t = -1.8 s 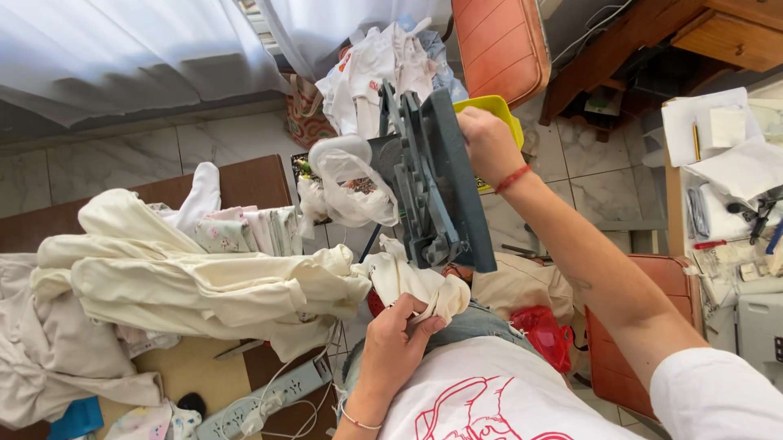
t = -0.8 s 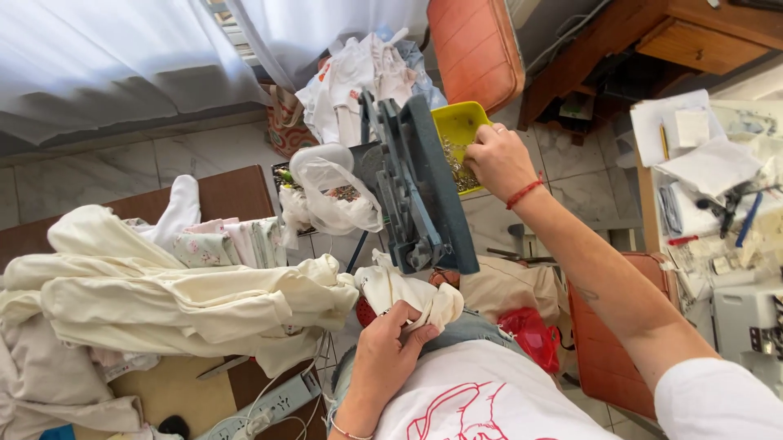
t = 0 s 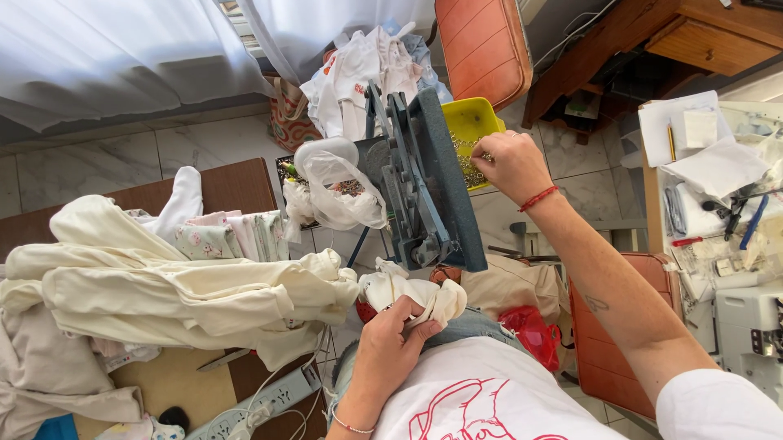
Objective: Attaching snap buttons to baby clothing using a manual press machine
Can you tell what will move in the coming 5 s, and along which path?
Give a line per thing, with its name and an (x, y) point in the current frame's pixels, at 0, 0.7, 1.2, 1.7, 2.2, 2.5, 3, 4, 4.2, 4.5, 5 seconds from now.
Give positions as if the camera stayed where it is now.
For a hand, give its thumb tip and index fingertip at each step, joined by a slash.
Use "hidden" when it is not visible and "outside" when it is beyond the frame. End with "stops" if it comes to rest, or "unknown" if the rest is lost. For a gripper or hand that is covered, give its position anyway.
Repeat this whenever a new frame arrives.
cream baby garment with snaps: (410, 293) (405, 293) (404, 299) (400, 301) (389, 310) (411, 335) (453, 383) (431, 379) (429, 380) (421, 366) (419, 363)
left hand: (437, 325)/(417, 324) (439, 326)/(417, 327) (438, 326)/(416, 324) (434, 330)/(411, 329) (414, 327)/(408, 323) (407, 357)/(381, 335) (326, 438)/outside outside outside/(415, 435) (416, 408)/(404, 404) (396, 395)/(388, 422)
right hand: (475, 158)/(478, 160) (483, 156)/(478, 156) (430, 222)/(420, 217) (432, 245)/(418, 240) (414, 335)/(415, 329) (442, 376)/(446, 355) (635, 373)/(637, 386) (528, 434)/(515, 401) outside (523, 422)/(506, 404) (513, 398)/(513, 381)

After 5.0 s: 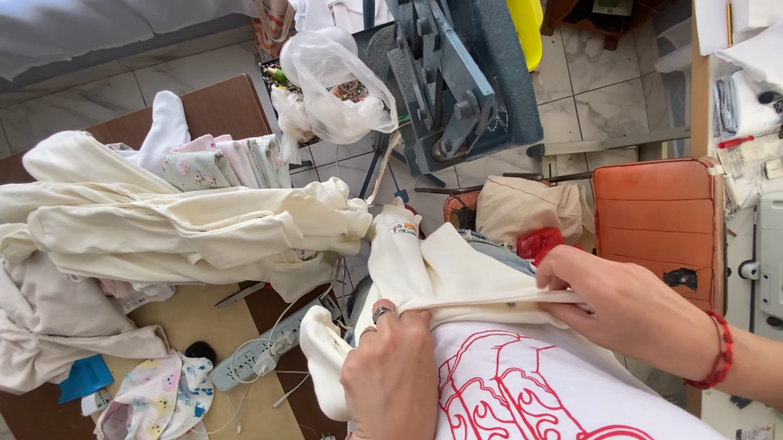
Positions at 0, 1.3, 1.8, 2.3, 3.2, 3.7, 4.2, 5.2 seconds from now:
cream baby garment with snaps: (440, 276) (410, 265) (375, 299) (374, 308) (394, 265) (387, 267) (393, 267) (415, 260)
left hand: (417, 310)/(410, 338) (410, 315)/(395, 320) (288, 378)/(270, 397) outside (401, 308)/(390, 313) (410, 314)/(393, 315) (412, 308)/(393, 313) (396, 300)/(394, 307)
right hand: (548, 306)/(548, 288) (459, 302)/(462, 299) (440, 303)/(418, 305) (437, 302)/(417, 301) (436, 308)/(414, 302) (436, 306)/(426, 301) (438, 303)/(419, 297) (491, 300)/(482, 273)

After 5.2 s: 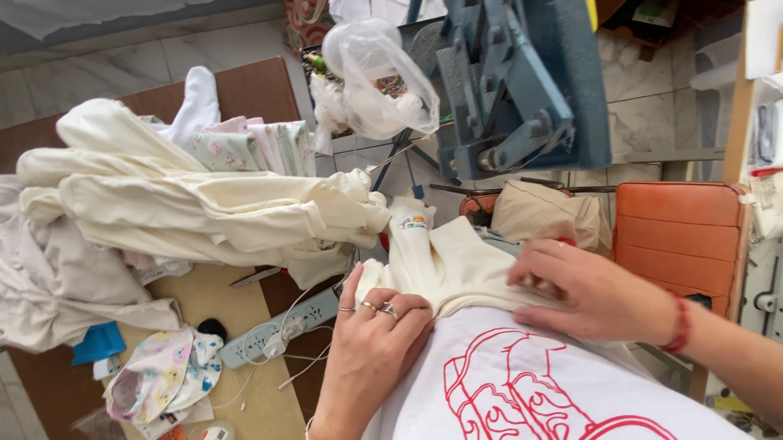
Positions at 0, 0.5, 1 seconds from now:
cream baby garment with snaps: (447, 271) (482, 272) (427, 265)
right hand: (519, 319)/(511, 290) (599, 322)/(601, 322) (455, 308)/(443, 298)

